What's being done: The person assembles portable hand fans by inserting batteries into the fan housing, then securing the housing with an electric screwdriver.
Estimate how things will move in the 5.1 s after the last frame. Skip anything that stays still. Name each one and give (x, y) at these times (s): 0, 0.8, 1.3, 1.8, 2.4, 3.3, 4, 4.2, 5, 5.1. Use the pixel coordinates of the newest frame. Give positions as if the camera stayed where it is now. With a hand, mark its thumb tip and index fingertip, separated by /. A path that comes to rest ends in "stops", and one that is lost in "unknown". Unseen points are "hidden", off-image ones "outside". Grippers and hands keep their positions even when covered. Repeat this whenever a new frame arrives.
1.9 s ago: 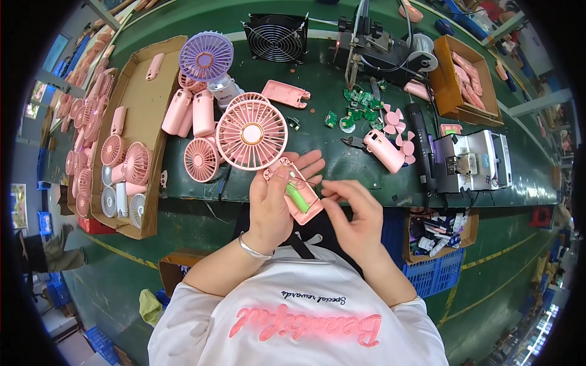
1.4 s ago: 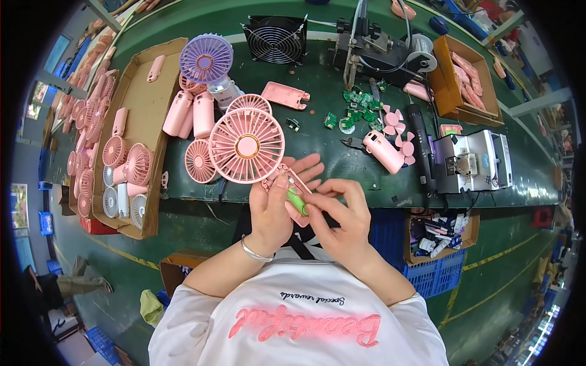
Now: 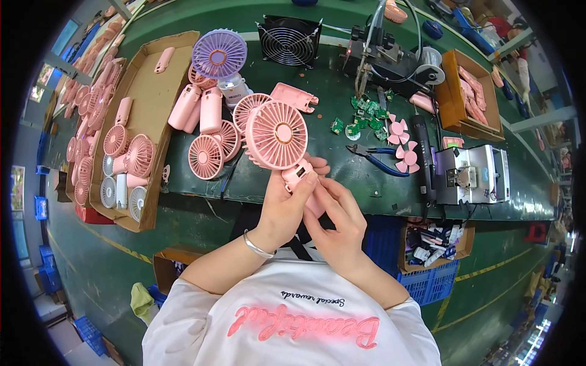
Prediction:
pink hand fan: (286, 154) (296, 162) (295, 165) (303, 173) (287, 161) (281, 153) (310, 172) (312, 169) (294, 176) (287, 178)
pink handle cover: (304, 186) (318, 195) (354, 158) (354, 158) (354, 159) (296, 186) (316, 213) (318, 207) hidden hidden
black electric screwdriver: (422, 156) (422, 156) (422, 156) (422, 156) (422, 156) (422, 156) (422, 156) (425, 154) (425, 162) (468, 164)
left hand: (312, 175)/(308, 154) (308, 185)/(324, 165) (307, 173)/(319, 167) (305, 185)/(322, 178) (297, 179)/(315, 165) (304, 172)/(306, 155) (325, 203)/(336, 164) (315, 199)/(330, 175) (314, 205)/(322, 192) (311, 208)/(318, 193)
right hand: (308, 208)/(317, 181) (310, 212)/(330, 180) (349, 185)/(351, 170) (327, 200)/(319, 193) (353, 176)/(364, 154) (300, 211)/(308, 183) (436, 196)/(416, 181) (448, 195)/(436, 180) (469, 179)/(393, 152) (498, 181)/(444, 148)

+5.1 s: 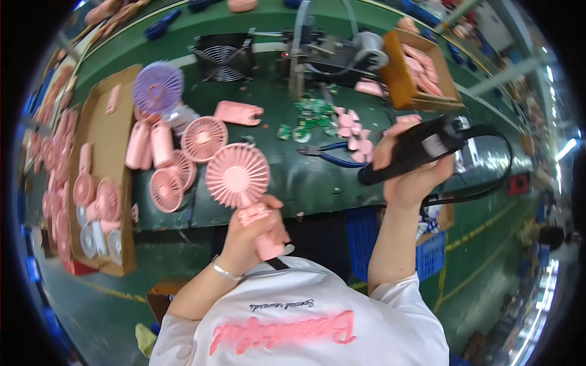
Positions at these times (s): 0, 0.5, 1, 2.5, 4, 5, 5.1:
pink hand fan: (246, 194) (250, 195) (260, 200) (258, 199) (261, 219) (284, 202) (285, 201)
black electric screwdriver: (415, 149) (477, 139) (341, 259) (356, 268) (368, 296) (473, 141) (465, 141)
left hand: (275, 219)/(280, 203) (283, 211)/(288, 199) (292, 217)/(297, 200) (289, 206)/(288, 204) (312, 241)/(312, 222) (304, 218)/(307, 212) (305, 217)/(308, 211)
right hand: (462, 154)/(398, 132) (509, 145)/(471, 123) (396, 276)/(388, 248) (391, 297)/(383, 277) (360, 323)/(360, 315) (511, 149)/(474, 122) (506, 151)/(467, 123)

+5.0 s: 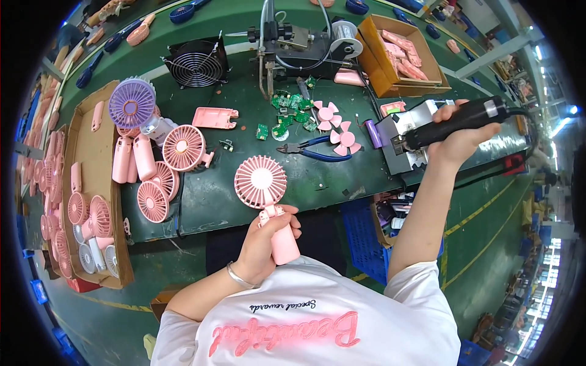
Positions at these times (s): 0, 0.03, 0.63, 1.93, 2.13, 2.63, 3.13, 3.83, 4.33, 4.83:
pink hand fan: (267, 203) (268, 202) (278, 202) (35, 200) (56, 128) (110, 58) stops
black electric screwdriver: (455, 123) (446, 124) (285, 240) (351, 187) (350, 188) (339, 187) (330, 192) (332, 182) (329, 192) (331, 188)
pink hand fan: (78, 199) (78, 199) (78, 199) (78, 199) (78, 199) (80, 199) (58, 204) (242, 176) (248, 184) (250, 186)
left hand: (287, 218)/(291, 211) (288, 217)/(291, 211) (289, 224)/(294, 212) (89, 155)/(94, 150) (95, 121)/(93, 117) (89, 200)/(75, 199) (55, 210)/(43, 201) (252, 215)/(241, 184) (250, 221)/(249, 193) (251, 226)/(251, 199)
right hand: (501, 128)/(458, 102) (495, 131)/(450, 104) (432, 257)/(362, 203) (416, 186)/(365, 145) (415, 187)/(364, 145) (405, 189)/(355, 145) (401, 208)/(351, 154) (397, 200)/(342, 148) (398, 212)/(339, 156) (358, 192)/(357, 151)

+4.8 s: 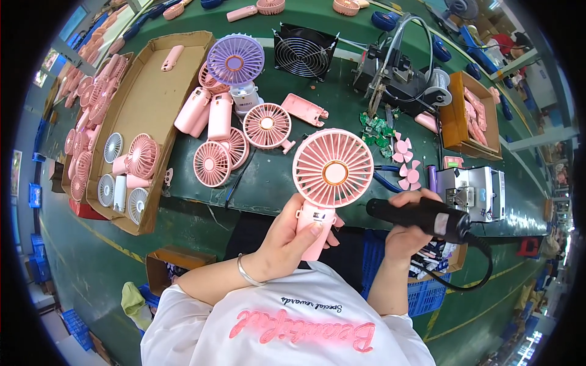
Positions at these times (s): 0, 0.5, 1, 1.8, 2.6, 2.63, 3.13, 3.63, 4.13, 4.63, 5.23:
black electric screwdriver: (419, 217) (440, 182) (424, 179) stops
pink hand fan: (328, 188) (329, 189) (333, 190) (284, 193) (145, 113) (144, 105) (188, 83) (205, 91) stops
round pink fan grille: hidden hidden hidden (312, 199) (332, 179) (329, 178) (310, 176) (308, 171) (318, 167) hidden hidden
pink hand fan: (137, 157) (137, 157) (137, 157) (137, 157) (137, 157) (137, 157) (137, 157) (142, 156) (134, 147) (310, 185) (312, 185)
left hand: (319, 225)/(324, 199) (318, 230)/(318, 202) (322, 230)/(324, 197) (310, 217)/(307, 171) (177, 95)/(162, 81) (181, 86)/(160, 72) (195, 93)/(194, 65) (127, 167)/(135, 141) (147, 169)/(151, 157) (308, 224)/(322, 201) (319, 226)/(323, 191)
right hand: (421, 226)/(427, 191) (449, 191)/(440, 180) (436, 199)/(422, 183) (303, 211)/(324, 167) (331, 174)/(346, 149) (326, 175)/(341, 150) (306, 179)/(318, 152) (302, 178)/(313, 154) (327, 188)/(330, 171) (413, 217)/(408, 210) (432, 215)/(420, 198)

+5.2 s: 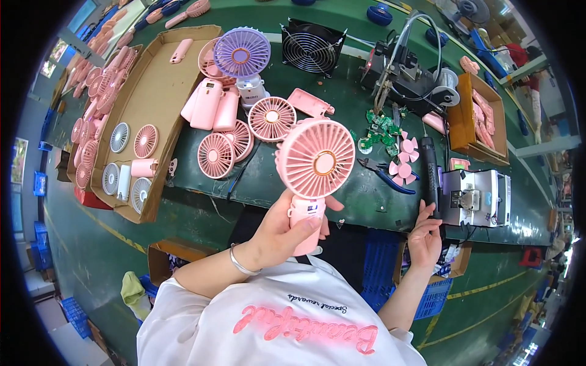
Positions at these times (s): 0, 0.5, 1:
black electric screwdriver: (430, 176) (468, 202) (415, 230)
left hand: (319, 221)/(325, 186) (321, 224)/(312, 171) (323, 232)/(312, 174)
right hand: (436, 217)/(425, 199) (507, 258)/(501, 228) (479, 261)/(436, 209)

